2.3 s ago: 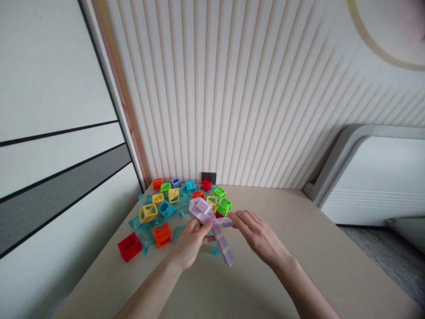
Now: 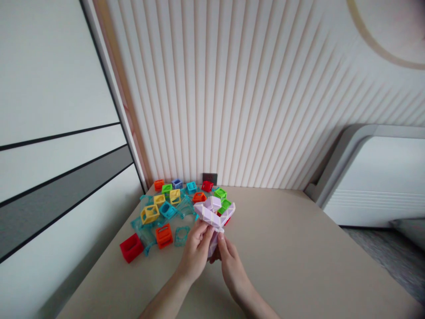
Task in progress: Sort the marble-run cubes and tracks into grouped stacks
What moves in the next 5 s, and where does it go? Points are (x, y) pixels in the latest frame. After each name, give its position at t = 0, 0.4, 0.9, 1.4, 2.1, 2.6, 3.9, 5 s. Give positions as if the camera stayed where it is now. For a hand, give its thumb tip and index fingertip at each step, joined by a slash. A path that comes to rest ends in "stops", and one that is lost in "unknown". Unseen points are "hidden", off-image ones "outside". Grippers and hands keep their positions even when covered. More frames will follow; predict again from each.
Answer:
lilac snake puzzle: (214, 217) (196, 217) (177, 173) (192, 181) (181, 180) stops
left hand: (215, 225)/(219, 223) (193, 221)/(198, 215) (172, 176)/(175, 180) (186, 184)/(188, 185) (217, 227)/(218, 230) (217, 247)/(227, 236) (213, 241)/(218, 224) (205, 232)/(206, 219)
right hand: (220, 233)/(212, 248) (216, 236)/(202, 264) (231, 246)/(226, 261) (224, 253)/(227, 267) (224, 250)/(227, 266) (218, 242)/(218, 248) (218, 245)/(211, 224) (229, 224)/(223, 221)

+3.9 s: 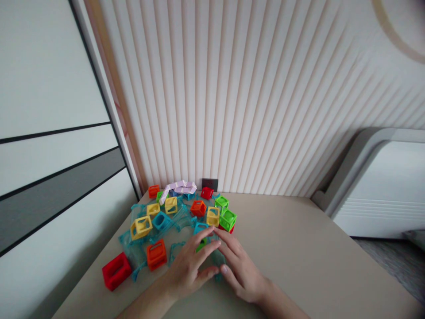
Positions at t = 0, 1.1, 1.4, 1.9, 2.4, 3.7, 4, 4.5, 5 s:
green and red cube stack: (228, 222) (228, 222) (228, 222) (229, 223) (230, 221) (229, 219) (228, 219) (231, 218) (233, 213)
left hand: (215, 264)/(220, 243) (204, 249)/(205, 233) stops
right hand: (220, 270)/(212, 243) (233, 241)/(225, 238) (228, 229)/(236, 212) (228, 228)/(229, 224) (231, 226)/(232, 221) (230, 225)/(233, 212) (230, 225)/(231, 215) (232, 222)/(233, 216) (236, 223)/(242, 206)

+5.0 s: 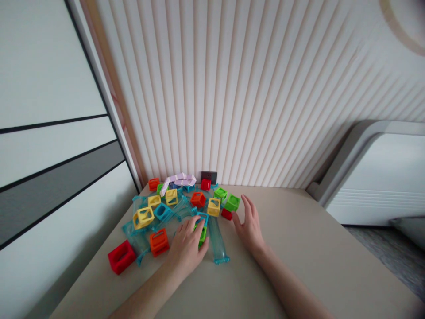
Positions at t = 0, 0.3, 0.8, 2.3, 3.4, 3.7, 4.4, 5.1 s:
straight clear teal track: (218, 241) (218, 241) (219, 243) (226, 239) (226, 244) (221, 240) (222, 246) (223, 247)
left hand: (204, 235)/(206, 222) (204, 235)/(206, 222) (203, 235)/(206, 223) (202, 235)/(206, 221) (213, 214)/(222, 200) (212, 209)/(218, 194) (213, 212)/(216, 200) (213, 210)/(215, 195)
right hand: (235, 212)/(241, 196) (220, 219)/(216, 206) (220, 214)/(218, 213) (222, 213)/(220, 209) (225, 214)/(222, 205) (232, 211)/(225, 198) (220, 222)/(218, 205) (219, 222)/(221, 204)

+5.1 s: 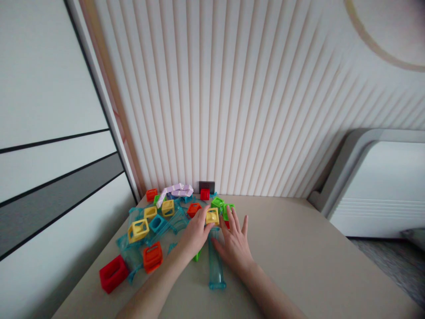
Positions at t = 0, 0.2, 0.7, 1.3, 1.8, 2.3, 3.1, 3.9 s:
yellow marble-run cube: (212, 216) (214, 215) (224, 228) (222, 230) (222, 229) (224, 228) (233, 227) (224, 242)
yellow marble-run cube: (138, 230) (138, 230) (138, 230) (139, 229) (138, 226) (164, 217) (208, 239) (222, 275)
left hand: (210, 221)/(211, 205) (210, 221)/(213, 202) (204, 238)/(210, 217) (139, 236)/(142, 217) (141, 229)/(138, 224) (166, 216)/(168, 211) (202, 238)/(207, 222) (207, 284)/(219, 252)
right hand: (215, 234)/(217, 215) (217, 231)/(220, 211) (226, 238)/(228, 221) (226, 236)/(226, 221) (226, 235)/(226, 220) (228, 233)/(228, 218) (239, 224)/(237, 215) (222, 235)/(220, 233)

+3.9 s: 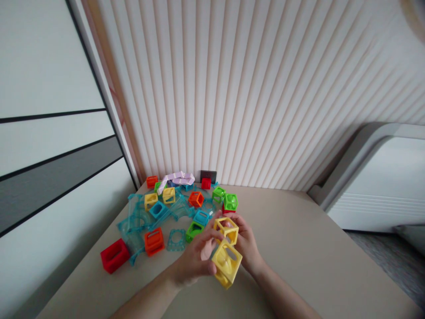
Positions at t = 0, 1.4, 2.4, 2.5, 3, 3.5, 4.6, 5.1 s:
yellow marble-run cube: (226, 230) (211, 220) (210, 221) (212, 222) (213, 222) (212, 223) (217, 226) (222, 229)
yellow marble-run cube: (226, 263) (219, 247) (233, 225) (232, 226) (230, 226) (231, 229) (235, 234) (239, 238)
left hand: (211, 271)/(222, 240) (207, 252)/(214, 229) (210, 226)/(215, 215) (212, 229)/(218, 217) (218, 231)/(208, 204) (221, 236)/(215, 215) (226, 241)/(219, 222) (212, 237)/(206, 212)
right hand: (225, 224)/(223, 222) (236, 227)/(229, 213) (233, 225)/(233, 213) (231, 226)/(231, 214) (228, 229)/(231, 214) (227, 234)/(231, 216) (228, 233)/(228, 215) (234, 241)/(236, 222)

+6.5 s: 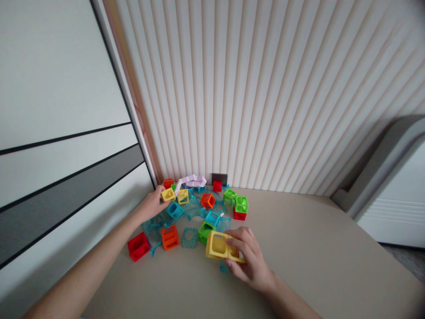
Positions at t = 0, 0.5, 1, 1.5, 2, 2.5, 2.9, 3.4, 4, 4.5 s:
yellow marble-run cube: (218, 245) (218, 244) (238, 217) (236, 218) (229, 226) (227, 228) (226, 227) (227, 228) (227, 229) (220, 222)
yellow marble-run cube: (236, 252) (236, 249) (252, 230) (252, 230) (247, 236) (245, 237) (244, 236) (245, 236) (244, 236) (237, 228)
yellow marble-run cube: (168, 194) (166, 188) (213, 227) (222, 250) (219, 245) (218, 245) (218, 244) (219, 245) (219, 246) (213, 239)
left hand: (171, 200)/(167, 195) (170, 194)/(165, 185) (209, 216)/(217, 215) (222, 243)/(224, 229) (220, 237)/(219, 222) (219, 234)/(221, 222) (223, 236)/(226, 228) (224, 239)/(227, 232) (224, 241)/(227, 231) (215, 229)/(220, 222)
right hand: (228, 258)/(226, 243) (228, 256)/(226, 241) (250, 221)/(248, 215) (248, 218)/(246, 217) (240, 225)/(238, 223) (238, 227)/(236, 226) (237, 224)/(236, 226) (237, 226)/(236, 226) (236, 228)/(236, 227) (236, 232)/(239, 215)

